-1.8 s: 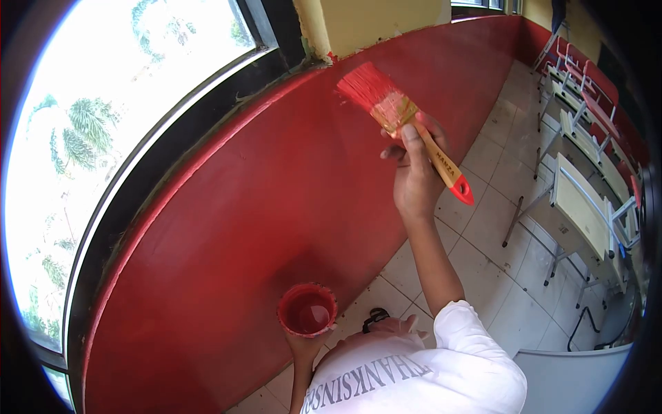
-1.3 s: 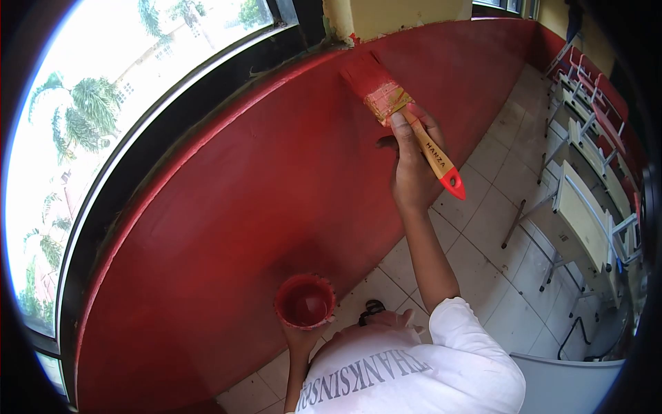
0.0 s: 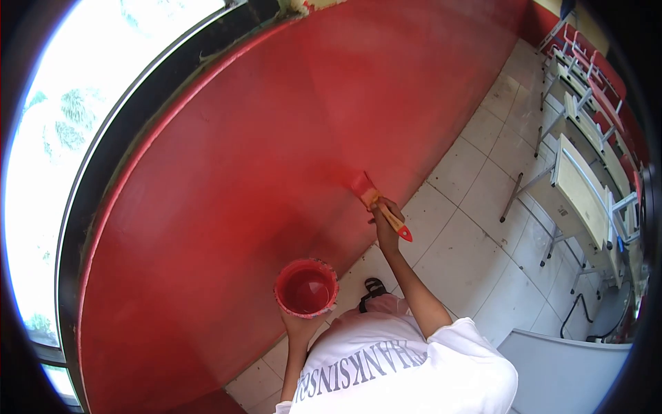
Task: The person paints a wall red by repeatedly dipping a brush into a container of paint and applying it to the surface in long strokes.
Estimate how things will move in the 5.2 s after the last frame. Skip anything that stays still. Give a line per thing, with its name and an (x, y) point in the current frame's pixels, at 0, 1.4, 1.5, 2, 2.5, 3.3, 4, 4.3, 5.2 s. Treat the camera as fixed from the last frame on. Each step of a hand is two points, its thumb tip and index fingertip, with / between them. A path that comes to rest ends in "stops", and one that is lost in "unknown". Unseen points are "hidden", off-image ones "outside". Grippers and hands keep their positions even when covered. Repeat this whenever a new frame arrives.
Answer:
wooden paintbrush with red tip: (378, 204) (404, 165) (402, 172) (395, 211) (412, 254) (401, 356) outside outside (310, 413)
red paint container: (306, 289) (316, 323) (315, 320) (315, 322) (318, 328) (337, 385) (324, 400) stops
left hand: (338, 310)/(296, 279) (343, 335)/(308, 311) (342, 335)/(306, 311) (341, 334)/(306, 310) (347, 340)/(312, 315) (359, 399)/(334, 375) (342, 408)/(303, 391) (340, 407)/(301, 390) (342, 406)/(307, 385)
right hand: (377, 210)/(379, 203) (402, 167)/(405, 149) (400, 174)/(403, 158) (392, 209)/(394, 199) (409, 256)/(411, 247) (405, 363)/(408, 343) outside outside outside/(303, 412)

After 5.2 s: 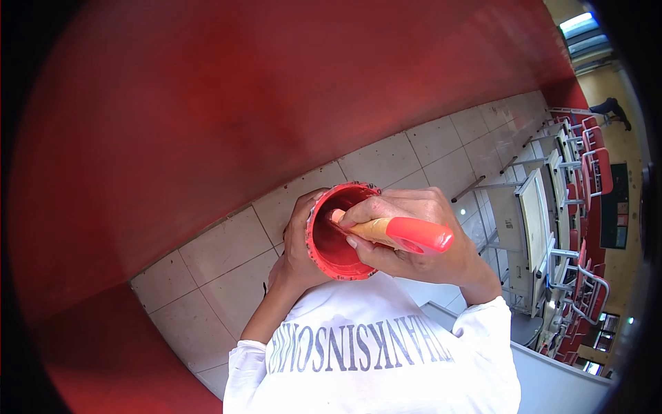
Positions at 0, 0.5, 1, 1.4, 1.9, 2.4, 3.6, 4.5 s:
wooden paintbrush with red tip: (378, 230) (378, 226) (404, 180) (405, 155) (498, 62) (517, 21) (516, 14) (481, 41)
red paint container: (349, 232) (349, 231) (345, 212) (343, 185) (317, 130) (308, 111) (317, 105) (329, 107)
left hand: (361, 264)/(331, 196) (364, 262)/(334, 196) (367, 246)/(326, 181) (368, 216)/(331, 153) (339, 161)/(308, 113) (335, 124)/(298, 86) (346, 118)/(315, 79) (356, 131)/(331, 88)
right hand: (360, 240)/(360, 224) (362, 232)/(365, 223) (408, 181)/(406, 162) (430, 150)/(416, 137) (513, 76)/(508, 61) (522, 32)/(525, 30) (516, 14)/(521, 19) (481, 37)/(483, 38)

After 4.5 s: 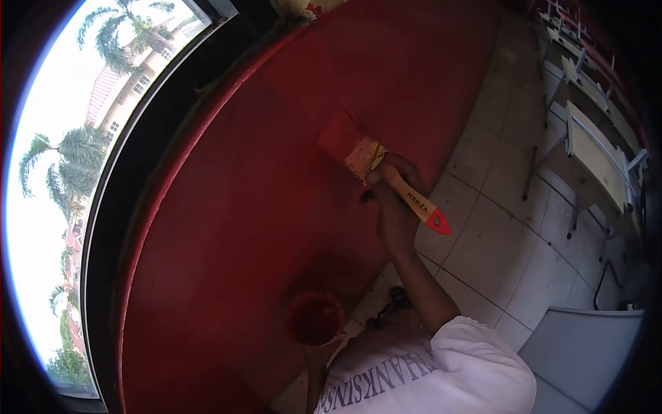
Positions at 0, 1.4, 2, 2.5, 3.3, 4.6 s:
wooden paintbrush with red tip: (380, 170) (380, 101) (367, 106) (377, 136) (392, 193) (410, 213)
left hand: (344, 323)/(312, 296) (342, 327)/(312, 297) (336, 322)/(309, 294) (332, 323)/(309, 293) (335, 324)/(312, 293) (339, 341)/(308, 308)
right hand: (373, 173)/(382, 156) (389, 110)/(401, 86) (362, 113)/(377, 88) (373, 137)/(383, 116) (385, 195)/(390, 181) (398, 212)/(404, 199)

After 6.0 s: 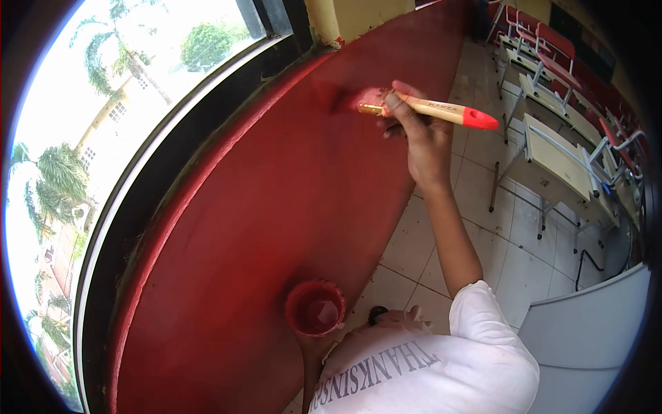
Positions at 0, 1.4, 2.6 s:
wooden paintbrush with red tip: (409, 105) (376, 127) (406, 178)
right hand: (396, 99)/(394, 89) (374, 128)/(377, 118) (404, 179)/(407, 171)

